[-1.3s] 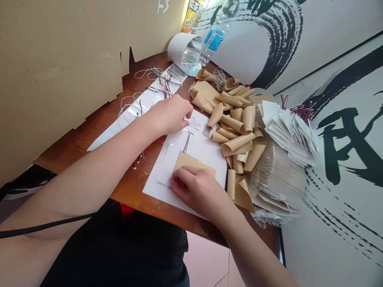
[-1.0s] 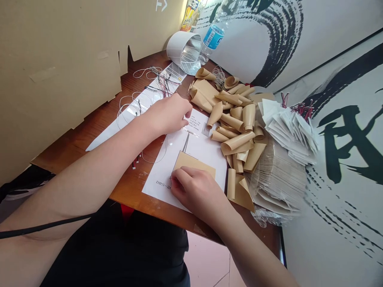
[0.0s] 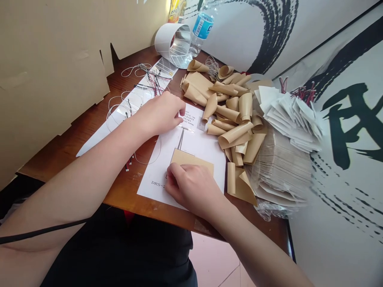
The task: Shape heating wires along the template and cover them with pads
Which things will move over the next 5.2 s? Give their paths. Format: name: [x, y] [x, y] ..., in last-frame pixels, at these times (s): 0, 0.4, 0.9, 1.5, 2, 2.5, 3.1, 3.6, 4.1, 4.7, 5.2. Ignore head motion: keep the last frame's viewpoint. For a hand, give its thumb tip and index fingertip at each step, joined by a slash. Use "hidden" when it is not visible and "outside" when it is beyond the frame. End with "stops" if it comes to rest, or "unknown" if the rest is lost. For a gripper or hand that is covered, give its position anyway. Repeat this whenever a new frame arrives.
left hand: [179, 118]/[181, 118] [195, 116]/[193, 118] [207, 111]/[202, 116] [206, 110]/[196, 115] [208, 119]/[200, 124] [202, 121]/[204, 122] [202, 121]/[196, 129] [201, 121]/[197, 128] [203, 121]/[199, 128] [203, 120]/[200, 125] [203, 121]/[201, 124]

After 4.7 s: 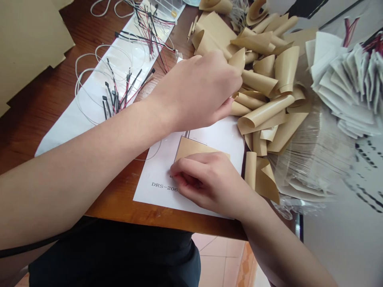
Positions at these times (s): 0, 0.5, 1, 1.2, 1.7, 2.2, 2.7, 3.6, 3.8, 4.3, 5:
left hand: [225, 93]/[216, 101] [223, 94]/[217, 99] [222, 93]/[215, 99] [223, 94]/[218, 99] [227, 93]/[219, 96] [226, 92]/[214, 100] [227, 91]/[220, 95] [225, 91]/[219, 96] [225, 92]/[217, 100] [226, 92]/[220, 95] [227, 91]/[219, 95]

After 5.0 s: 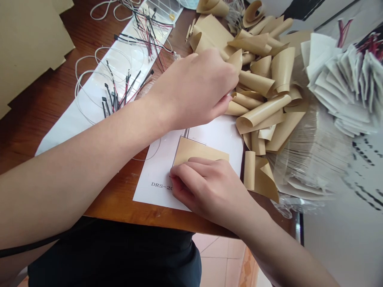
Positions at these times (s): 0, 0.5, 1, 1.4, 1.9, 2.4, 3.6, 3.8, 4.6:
flat pad with brown backing paper: [200, 154] [200, 154] [200, 155] [200, 156] [203, 155] [207, 155] stops
left hand: [225, 92]/[217, 96] [224, 91]/[218, 95] [225, 91]/[216, 96] [220, 98]/[210, 105] [165, 155]/[175, 151] [185, 156]/[177, 147] [177, 162]/[170, 163] [172, 160]/[168, 163] [171, 170]/[168, 167]
right hand: [181, 173]/[181, 183] [181, 173]/[180, 182] [184, 174]/[182, 185] [182, 177]/[181, 181] [187, 177]/[187, 180] [189, 179]/[189, 183] [187, 178]/[200, 191] stops

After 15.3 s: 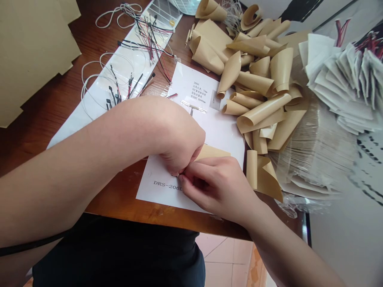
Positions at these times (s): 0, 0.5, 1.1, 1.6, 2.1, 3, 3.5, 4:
left hand: [174, 164]/[170, 163] [174, 165]/[171, 160] [173, 163]/[167, 163] [172, 165]/[168, 165] [172, 164]/[169, 163] [172, 158]/[171, 155] [177, 151]/[178, 147] [181, 151]/[178, 148]
right hand: [187, 175]/[196, 190] [187, 176]/[197, 190] [187, 176]/[198, 191] [187, 176]/[197, 191] [187, 176]/[196, 190] [185, 176]/[181, 175] [186, 178]/[183, 182] [189, 179]/[186, 184]

